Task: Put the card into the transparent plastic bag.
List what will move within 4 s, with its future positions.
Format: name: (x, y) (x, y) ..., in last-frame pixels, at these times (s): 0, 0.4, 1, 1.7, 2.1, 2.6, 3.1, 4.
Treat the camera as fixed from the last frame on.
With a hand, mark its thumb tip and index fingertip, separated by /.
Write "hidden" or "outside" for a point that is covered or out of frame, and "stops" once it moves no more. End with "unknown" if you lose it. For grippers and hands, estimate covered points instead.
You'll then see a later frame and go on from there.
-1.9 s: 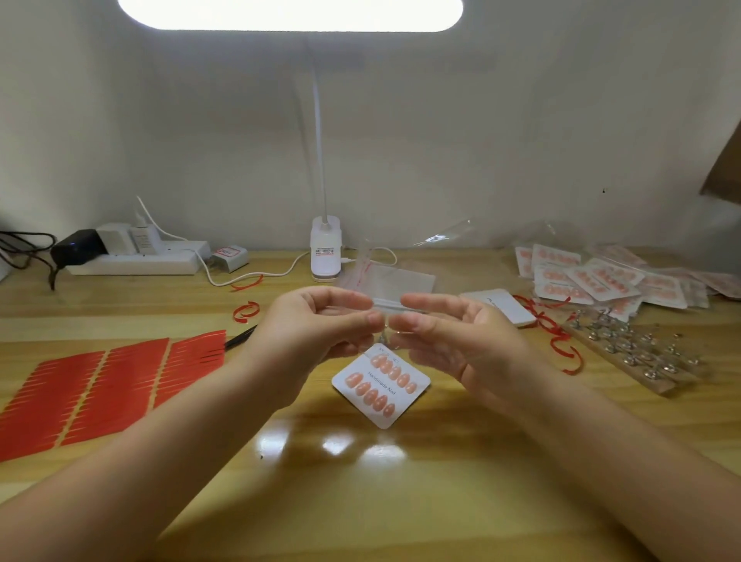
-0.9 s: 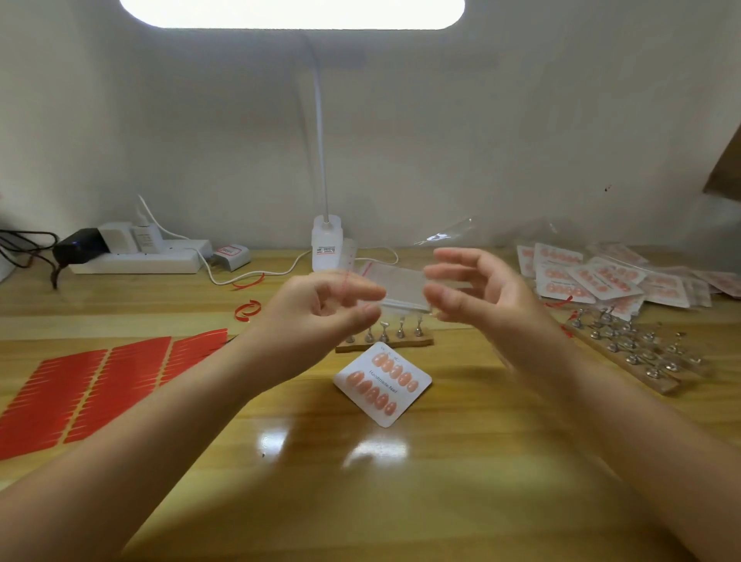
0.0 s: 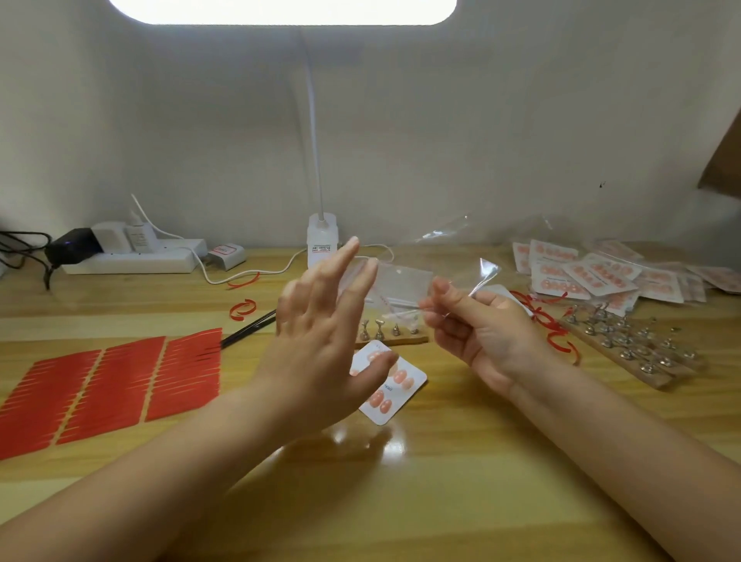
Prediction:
white card with pink press-on nails: (388, 382) (386, 377) (363, 333) (365, 332) (324, 295) (344, 292) (417, 352) (381, 300)
transparent plastic bag: (440, 290) (438, 295) (439, 296) (427, 291) (432, 273) (438, 278) (436, 286) (391, 288)
left hand: (398, 345)/(372, 264) (416, 396)/(382, 325) (377, 342)/(351, 300) (354, 313)/(355, 306) (301, 285)/(311, 287) (323, 272)/(327, 276) (400, 343)/(384, 346) (368, 293)/(376, 293)
right hand: (436, 283)/(431, 299) (439, 292)/(437, 304) (435, 296)/(432, 299) (424, 308)/(419, 309) (432, 293)/(428, 287) (435, 275)/(442, 297) (435, 260)/(441, 294) (445, 251)/(408, 300)

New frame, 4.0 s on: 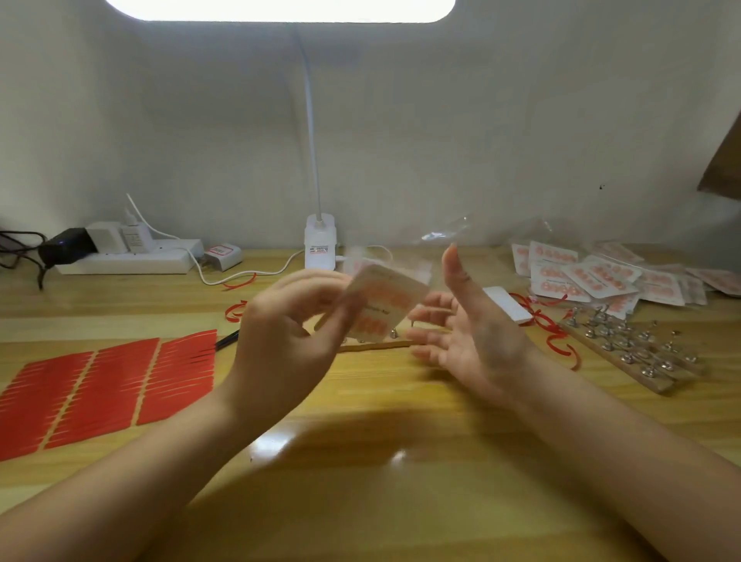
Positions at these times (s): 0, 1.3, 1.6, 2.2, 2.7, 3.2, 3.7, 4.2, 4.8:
white card with pink press-on nails: (377, 302) (371, 325) (358, 320) (374, 331) (383, 314) (390, 324) (386, 315) (383, 313) (400, 281)
transparent plastic bag: (388, 290) (421, 294) (416, 292) (391, 302) (381, 313) (378, 327) (377, 319) (381, 327) (394, 298)
left hand: (364, 295)/(373, 295) (353, 304)/(361, 306) (343, 304)/(351, 300) (363, 316)/(371, 311) (359, 313)/(354, 306) (381, 335)/(382, 321) (378, 330)/(361, 337) (354, 312)/(351, 321) (356, 295)/(356, 292)
right hand: (443, 252)/(406, 301) (434, 292)/(430, 284) (432, 290)/(431, 284) (412, 309)/(410, 295) (406, 313)/(392, 299) (387, 336)/(375, 318) (373, 343)/(355, 325) (393, 303)/(357, 329) (407, 294)/(387, 299)

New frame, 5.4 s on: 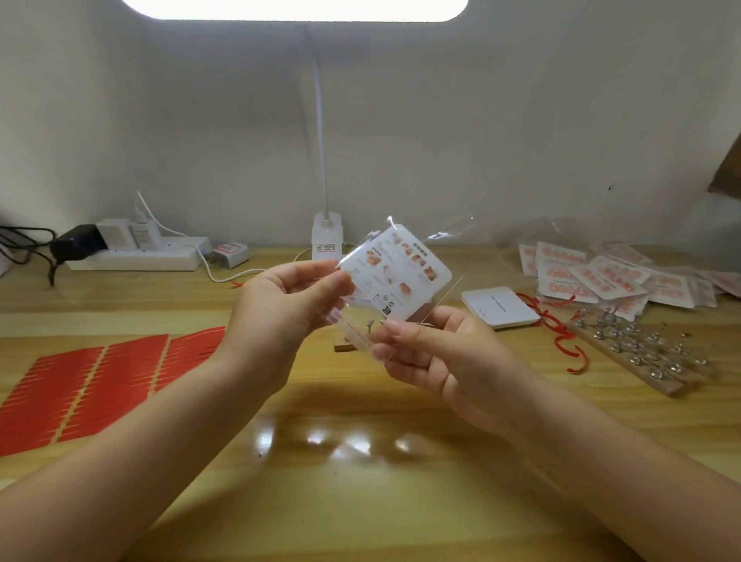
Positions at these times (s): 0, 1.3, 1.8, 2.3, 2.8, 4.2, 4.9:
white card with pink press-on nails: (395, 273) (448, 269) (461, 270) (451, 272) (430, 313) (412, 295) (386, 299)
transparent plastic bag: (391, 287) (429, 270) (441, 270) (437, 268) (418, 308) (405, 309) (386, 302)
left hand: (346, 276)/(343, 264) (374, 318)/(360, 302) (392, 325)/(375, 290) (373, 322)/(360, 306) (397, 324)/(386, 303) (319, 264)/(309, 252) (583, 286)/(559, 280)
right hand: (391, 328)/(381, 316) (390, 324)/(398, 302) (397, 323)/(401, 299) (387, 326)/(391, 312) (409, 329)/(407, 307) (401, 349)/(404, 336) (408, 370)/(422, 358)

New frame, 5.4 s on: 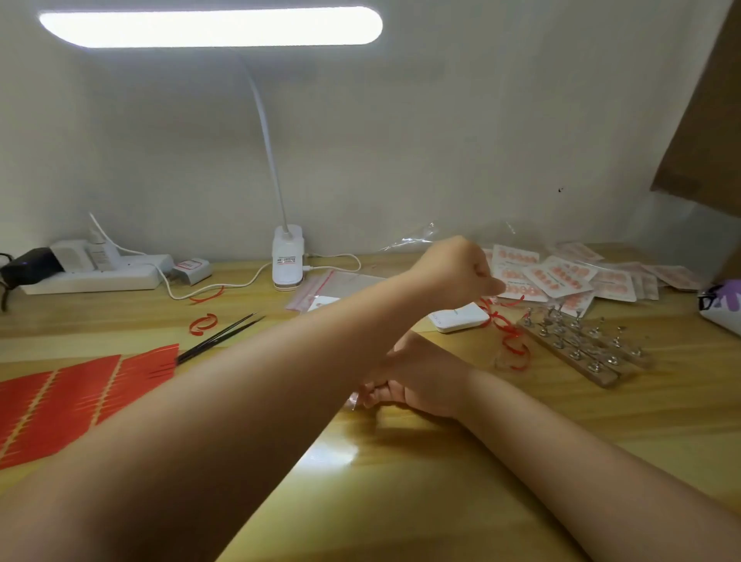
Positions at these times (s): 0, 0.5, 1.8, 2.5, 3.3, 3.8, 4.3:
white card with pink press-on nails: (325, 302) (359, 274) (338, 271) (326, 282) (331, 275) (326, 276) (319, 301)
transparent plastic bag: (325, 304) (350, 285) (340, 273) (326, 283) (333, 276) (329, 276) (321, 304)
left hand: (495, 285)/(483, 289) (289, 242)/(320, 221) (296, 309)/(309, 309) (299, 294)/(297, 311) (293, 296)/(289, 305) (286, 288)/(286, 281) (318, 326)/(327, 313)
right hand: (345, 390)/(344, 383) (365, 330)/(353, 312) (364, 332)/(353, 320) (354, 315)/(349, 318) (357, 319)/(350, 316) (353, 319)/(346, 315) (331, 330)/(335, 335)

